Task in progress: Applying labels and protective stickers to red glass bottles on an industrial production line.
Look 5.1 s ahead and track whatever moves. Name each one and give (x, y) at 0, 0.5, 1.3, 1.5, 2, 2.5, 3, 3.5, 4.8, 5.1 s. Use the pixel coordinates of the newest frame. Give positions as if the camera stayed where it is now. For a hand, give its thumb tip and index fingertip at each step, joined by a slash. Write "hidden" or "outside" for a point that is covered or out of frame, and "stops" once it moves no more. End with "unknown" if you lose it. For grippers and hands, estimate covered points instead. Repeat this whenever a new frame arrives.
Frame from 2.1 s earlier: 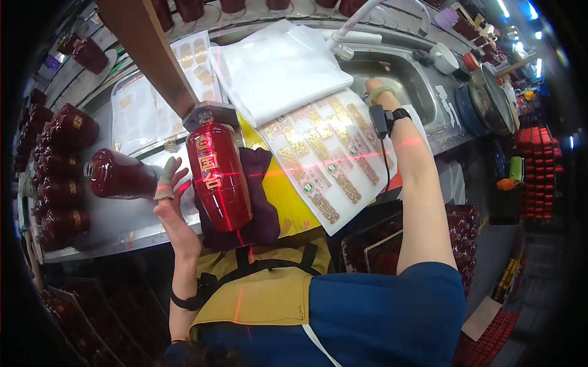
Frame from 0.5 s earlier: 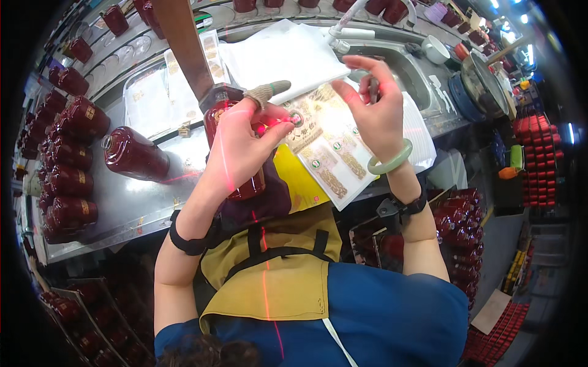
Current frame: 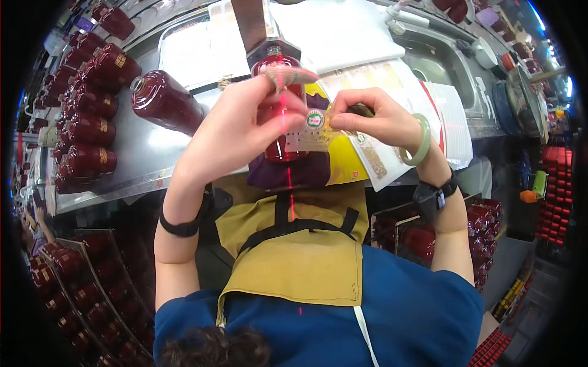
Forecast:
gold label strip with round green emblem: (314, 120) (290, 127) (292, 135) stops
dark green squeegee card: (362, 110) (341, 119) (337, 120) (338, 118) (336, 119) (337, 119) (337, 118) (336, 118) (319, 135) (337, 129)
left hand: (297, 117)/(298, 95) (255, 130)/(249, 108) (257, 130)/(249, 118) stops
right hand: (331, 124)/(334, 127) (310, 127)/(319, 124) (311, 125)/(318, 124) (312, 123)/(317, 123) (310, 122)/(317, 122) (314, 123)/(317, 122) (311, 123)/(317, 122) (311, 123)/(317, 123) (318, 123)/(317, 109) (336, 121)/(329, 108)

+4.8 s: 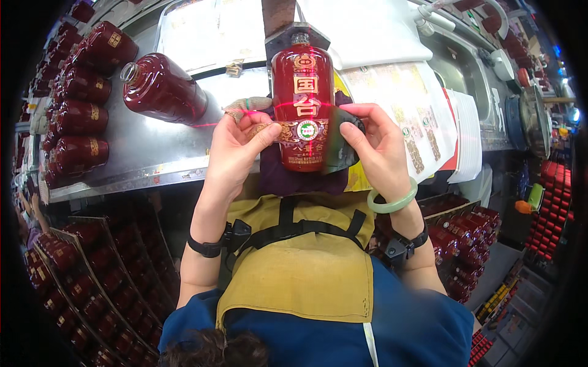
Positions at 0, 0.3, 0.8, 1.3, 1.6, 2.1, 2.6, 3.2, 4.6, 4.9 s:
dark green squeegee card: (342, 139) (359, 134) (337, 151) (350, 139) (358, 132) (346, 136) (347, 137) (343, 135) (355, 120) (309, 164)
left hand: (276, 127)/(263, 110) (275, 126)/(263, 108) (310, 178)/(270, 117) (299, 170)/(253, 116) (309, 162)/(280, 110) (299, 161)/(279, 119) (312, 174)/(299, 123) (304, 162)/(265, 98) (312, 142)/(266, 90) (273, 145)/(245, 94)
right hand: (342, 127)/(341, 110) (359, 125)/(354, 110) (302, 163)/(339, 97) (305, 166)/(333, 97) (323, 138)/(342, 97) (313, 133)/(326, 101) (315, 132)/(327, 100) (342, 123)/(347, 112) (351, 125)/(352, 97) (325, 191)/(313, 183)

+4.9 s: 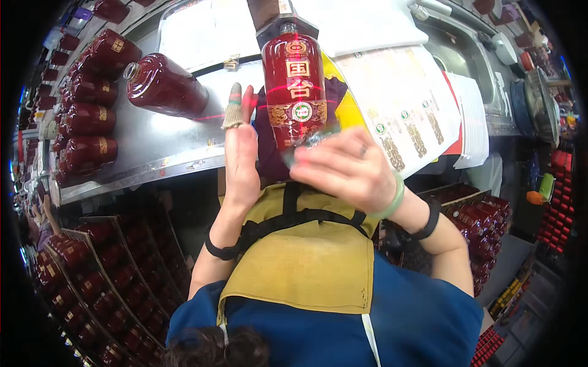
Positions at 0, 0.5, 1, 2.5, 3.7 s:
dark green squeegee card: (303, 147) (338, 137) (352, 120) (284, 118) (281, 160)
left hand: (267, 130)/(240, 85) (306, 189)/(290, 134) (302, 147)/(266, 86) (307, 146)/(258, 90) (295, 149)/(269, 95)
right hand: (321, 173)/(307, 165) (336, 139)/(347, 115) (356, 115)/(360, 93) (309, 117)/(296, 107) (311, 139)/(301, 135)

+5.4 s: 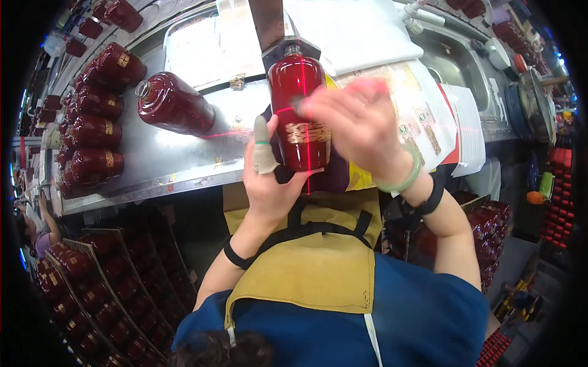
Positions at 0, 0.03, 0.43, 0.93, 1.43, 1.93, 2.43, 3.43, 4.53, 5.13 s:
gold label strip with round green emblem: (306, 132) (306, 132) (307, 133) (300, 133) (301, 132) (300, 132) (303, 132) (290, 133) (296, 135) (309, 134)
dark green squeegee card: (300, 106) (291, 131) (292, 146) (294, 165) (314, 130) (304, 143) (306, 189) (323, 134) (325, 134) (351, 134)
left hand: (310, 164)/(266, 118) (308, 165)/(265, 120) (304, 161)/(261, 114) (295, 165)/(266, 115) (301, 163)/(272, 115) (296, 162)/(270, 118) (301, 172)/(273, 119) (301, 160)/(270, 112) (303, 163)/(283, 122) (308, 170)/(295, 122)
right hand: (318, 128)/(309, 116) (316, 144)/(306, 134) (315, 185)/(298, 186) (314, 156)/(305, 156) (338, 147)/(324, 135) (331, 148)/(315, 138) (333, 183)/(319, 182) (340, 140)/(328, 135) (324, 122)/(330, 111) (356, 117)/(358, 112)

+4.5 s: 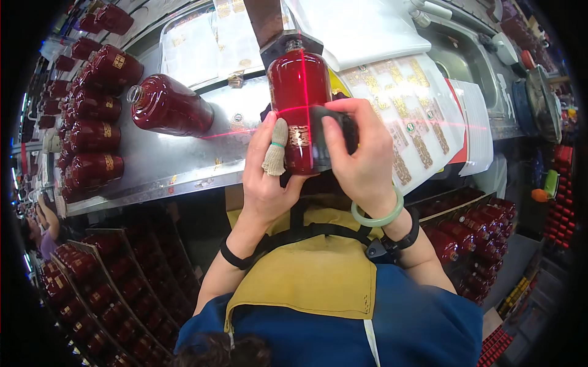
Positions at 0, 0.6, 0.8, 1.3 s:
gold label strip with round green emblem: (299, 136) (312, 134) (299, 136) (312, 133)
dark green squeegee card: (329, 136) (356, 134) (353, 132) (360, 127)
left hand: (306, 164)/(284, 123) (311, 172)/(297, 122) (318, 173)/(315, 123) (325, 174)/(302, 118)
right hand: (328, 122)/(334, 111) (362, 116)/(364, 111) (360, 114)/(362, 107) (359, 117)/(355, 106)

